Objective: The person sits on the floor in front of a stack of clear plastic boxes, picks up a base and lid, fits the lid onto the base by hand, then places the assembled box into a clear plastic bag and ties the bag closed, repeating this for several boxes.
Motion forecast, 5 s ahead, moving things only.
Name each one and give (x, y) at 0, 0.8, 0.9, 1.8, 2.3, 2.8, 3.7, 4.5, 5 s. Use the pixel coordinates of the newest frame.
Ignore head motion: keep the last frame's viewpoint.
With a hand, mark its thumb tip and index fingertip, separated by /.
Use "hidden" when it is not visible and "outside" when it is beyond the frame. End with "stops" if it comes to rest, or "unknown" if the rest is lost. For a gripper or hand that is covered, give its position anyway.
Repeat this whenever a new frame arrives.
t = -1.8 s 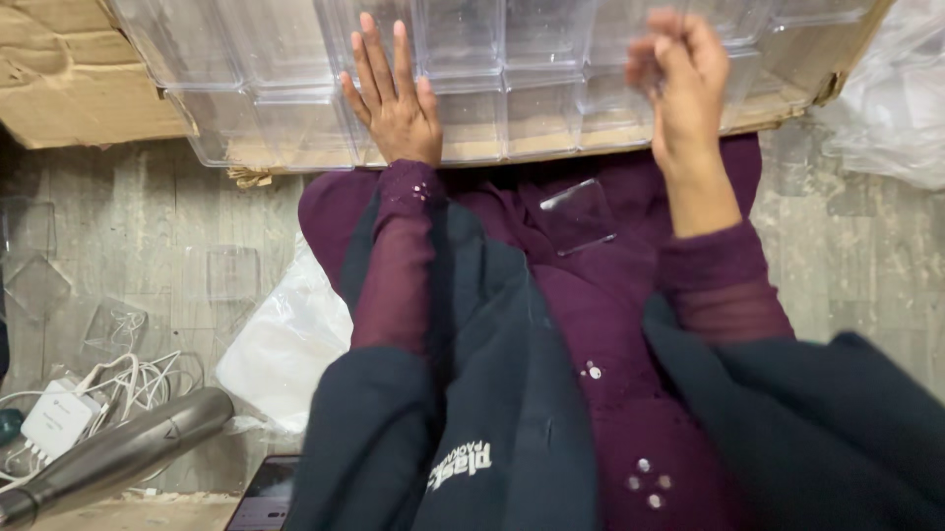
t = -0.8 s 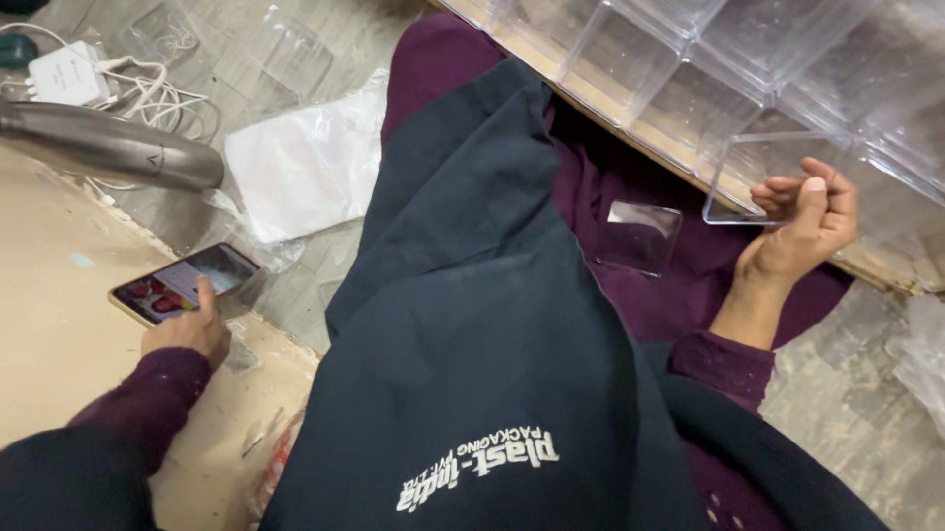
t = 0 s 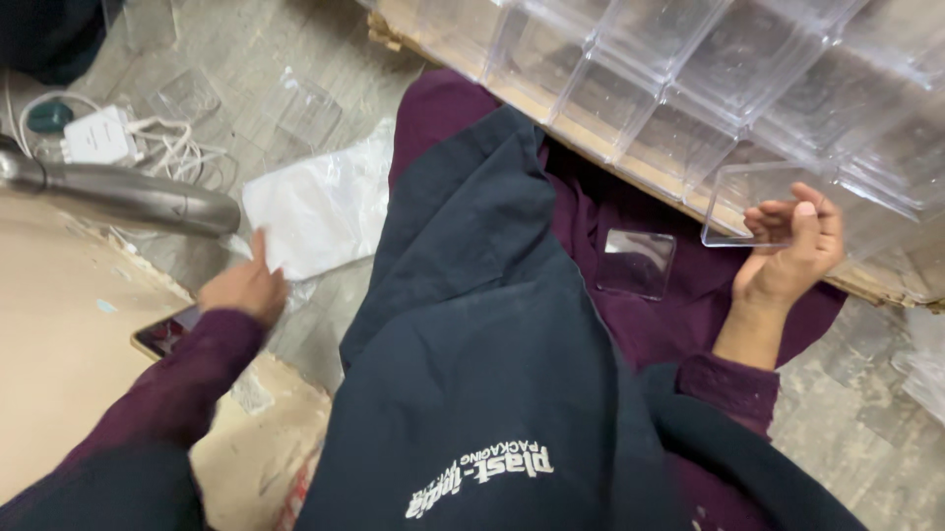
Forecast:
clear plastic lid: (759, 207) (752, 214) (737, 200) (638, 219) (639, 206) (637, 219) (789, 308) (818, 247) (818, 247)
clear plastic box base: hidden (525, 75) (526, 71) (602, 186) (583, 195) (605, 197) (739, 305) (804, 254) (804, 254)
clear plastic box base: hidden hidden hidden hidden hidden hidden (714, 201) (495, 141) (537, 83)
left hand: (286, 271)/(256, 221) (521, 37)/outside (523, 35)/(553, 10) (611, 153)/(606, 138) (589, 115)/(627, 159) (614, 137)/(642, 179) (734, 163)/(752, 151) (459, 98)/(505, 85) (485, 44)/(556, 29)
right hand: (809, 205)/(804, 191) (728, 249)/(744, 207) (716, 233)/(737, 182) (600, 238)/(698, 169) (584, 258)/(703, 154) (582, 269)/(692, 155) (736, 320)/(864, 310) (674, 180)/(806, 197) (614, 309)/(621, 277)

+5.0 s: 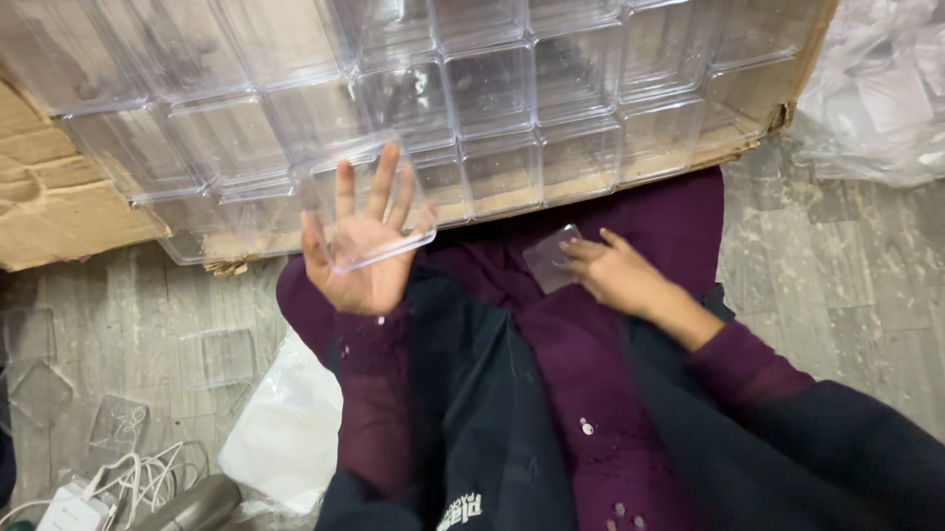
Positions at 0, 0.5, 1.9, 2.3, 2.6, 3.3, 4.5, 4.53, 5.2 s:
clear plastic lid: (555, 258) (548, 267) (511, 182) (578, 83) (592, 73) stops
clear plastic box base: (366, 209) (413, 211) (476, 189) (571, 105) (587, 88) stops
clear plastic lid: hidden hidden hidden hidden hidden outside (481, 180) (480, 181) (474, 187)
clear plastic box base: hidden hidden hidden hidden hidden (398, 18) (444, 189) (444, 190) (438, 197)
left hand: (305, 219)/(347, 162) (347, 205)/(378, 165) (443, 162)/(478, 150) (428, 57)/(407, 26) (448, 75)/(420, 58) (396, 54)/outside (391, 146)/(460, 143) (392, 146)/(460, 143) (386, 159)/(435, 143)
right hand: (579, 286)/(562, 258) (567, 285)/(516, 257) (499, 269)/(487, 124) (552, 160)/(588, 31) (562, 126)/(576, 19) outside (477, 257)/(455, 104) (478, 257)/(455, 106) (480, 254)/(444, 113)

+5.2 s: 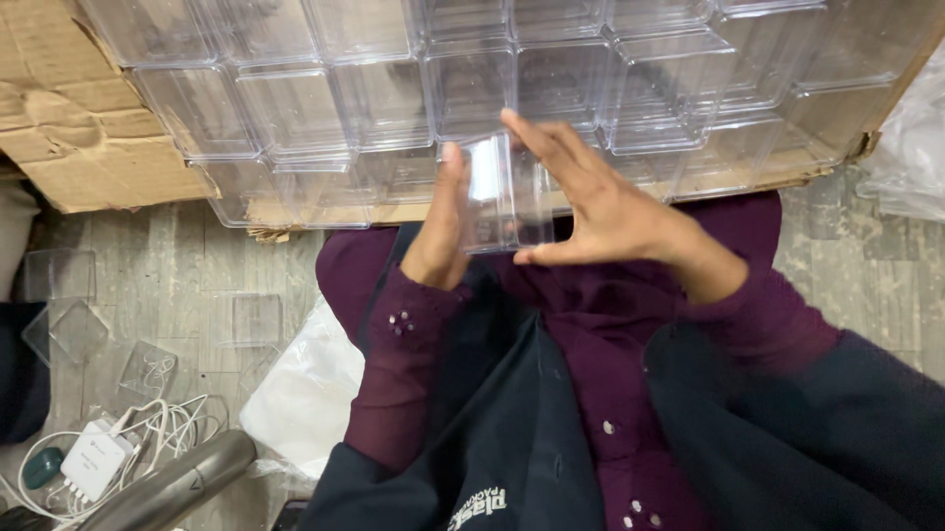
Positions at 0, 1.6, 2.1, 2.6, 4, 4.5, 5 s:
clear plastic lid: (526, 189) (563, 99) stops
clear plastic box base: (487, 195) (561, 112) stops
clear plastic lid: hidden (612, 163) (666, 161) (677, 167) (539, 217) (545, 232) (770, 174)
clear plastic box base: hidden hidden hidden hidden (502, 218) (512, 232) (734, 200)
left hand: (444, 153)/(488, 138) outside unknown
right hand: (524, 258)/(512, 115) (599, 193)/(619, 76) (683, 174)/(707, 69) (653, 204)/(711, 74) (524, 293)/(531, 154) (529, 300)/(548, 166) (698, 218)/(824, 162)

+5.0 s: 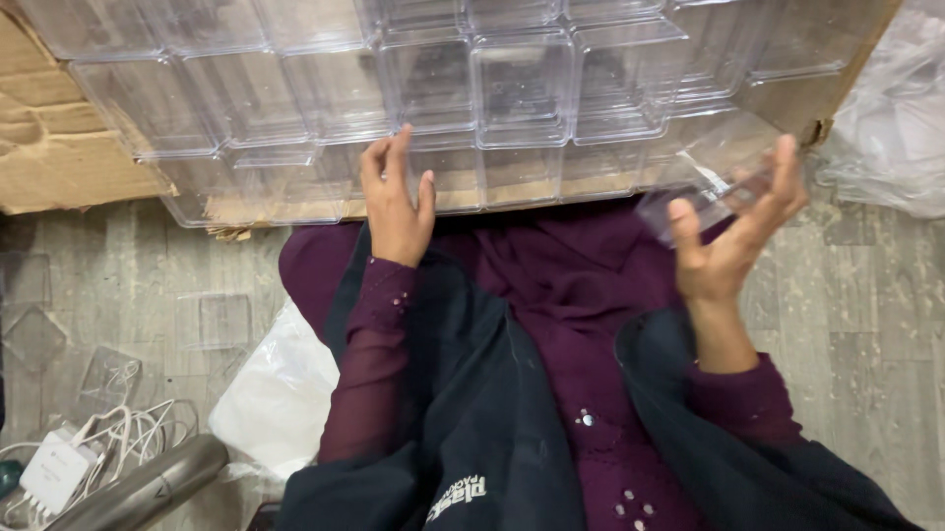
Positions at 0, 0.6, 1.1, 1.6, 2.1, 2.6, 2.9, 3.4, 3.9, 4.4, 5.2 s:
clear plastic lid: (727, 162) (370, 190) (369, 185) (366, 176) (366, 176) (366, 176) hidden hidden hidden hidden hidden
clear plastic box base: (694, 189) (372, 200) (371, 194) (369, 187) (369, 187) (369, 187) hidden hidden hidden hidden hidden
clear plastic lid: hidden hidden (280, 175) (268, 214) (402, 277) (456, 219) (449, 228) (442, 207) (446, 220) (427, 182) (526, 94)
clear plastic box base: hidden hidden (277, 186) (277, 186) (288, 187) (290, 218) (394, 231) (404, 225) (410, 224) (392, 189) (524, 109)
left hand: (423, 173)/(404, 128) (294, 224)/(296, 206) (319, 200)/(254, 158) (271, 227)/(256, 199) (310, 193)/(324, 193) (268, 233)/(243, 200) (352, 217)/(350, 179) (340, 196)/(406, 177) (363, 184)/(432, 179) (340, 167)/(347, 136) (391, 157)/(346, 123)
right hand: (659, 208)/(777, 149) (382, 238)/(333, 201) (381, 223)/(332, 188) (373, 236)/(333, 181) (416, 322)/(387, 226) (492, 204)/(440, 171) (479, 238)/(446, 155) (447, 277)/(442, 135) (448, 286)/(417, 156) (444, 237)/(414, 127) (472, 57)/outside

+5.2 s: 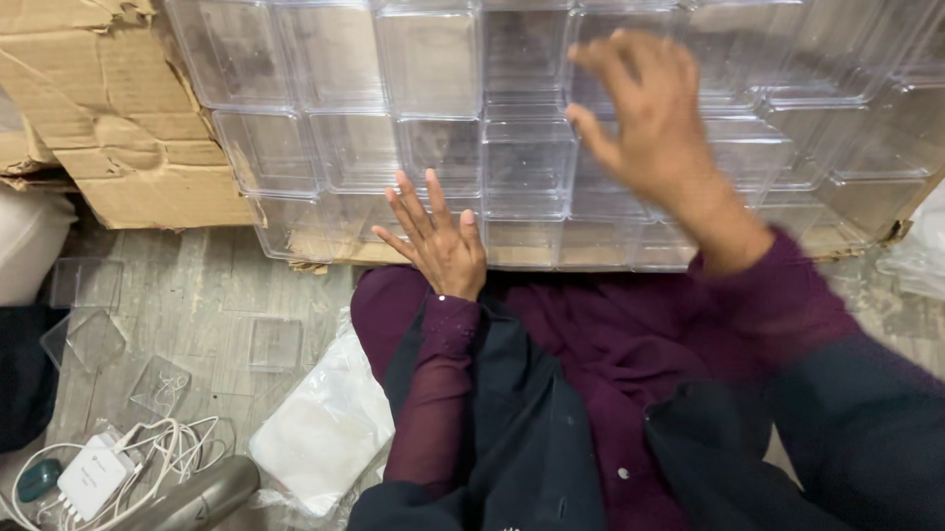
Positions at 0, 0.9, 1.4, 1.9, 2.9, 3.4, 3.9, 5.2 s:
clear plastic lid: hidden (749, 131) (710, 142) (813, 209) (601, 266) (604, 272) (608, 278) (666, 285)
clear plastic box base: hidden hidden hidden hidden (556, 267) (563, 268) (571, 274) (646, 311)
left hand: (467, 209)/(430, 175) outside unknown
right hand: (566, 131)/(572, 63) (789, 116)/(789, 98) (677, 184)/(748, 96) (779, 237)/(864, 111) (582, 341)/(616, 198) (583, 344)/(624, 210) (584, 349)/(632, 214) (662, 394)/(687, 272)

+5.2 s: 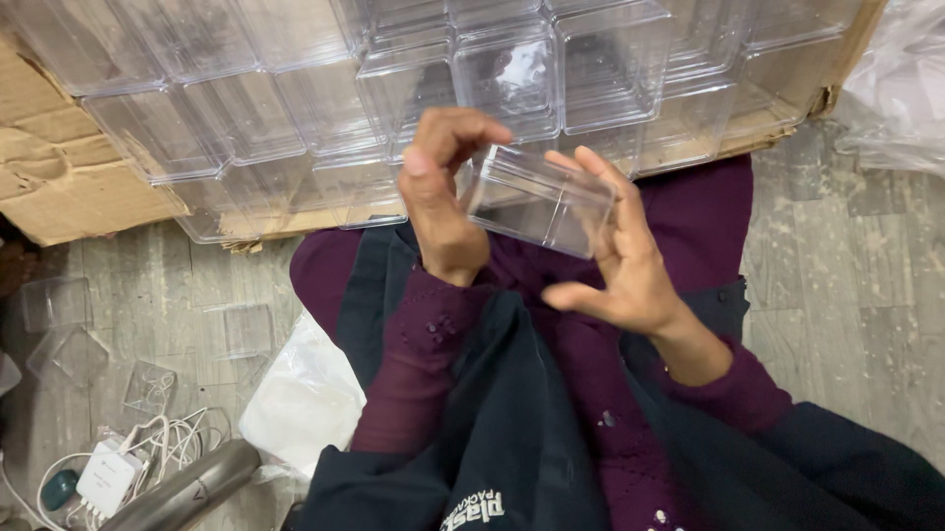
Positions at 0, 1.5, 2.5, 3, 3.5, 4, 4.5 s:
packet of white plastic bags: (298, 401) (329, 383) (416, 387) (415, 358) stops
thin translucent plastic bag: hidden hidden (399, 266) (569, 156) (567, 233) (569, 225) (570, 184)
left hand: (411, 161)/(499, 150) (334, 336)/(302, 325) (406, 339)/(412, 304) (419, 228)/(404, 203) (558, 180)/(565, 154) (529, 217)/(533, 161) (478, 153)/(491, 134)
right hand: (562, 290)/(578, 165) outside (443, 276)/(435, 251) (608, 202)/(605, 179) (702, 211)/(705, 141) (607, 153)/(605, 151) (611, 153)/(614, 151)

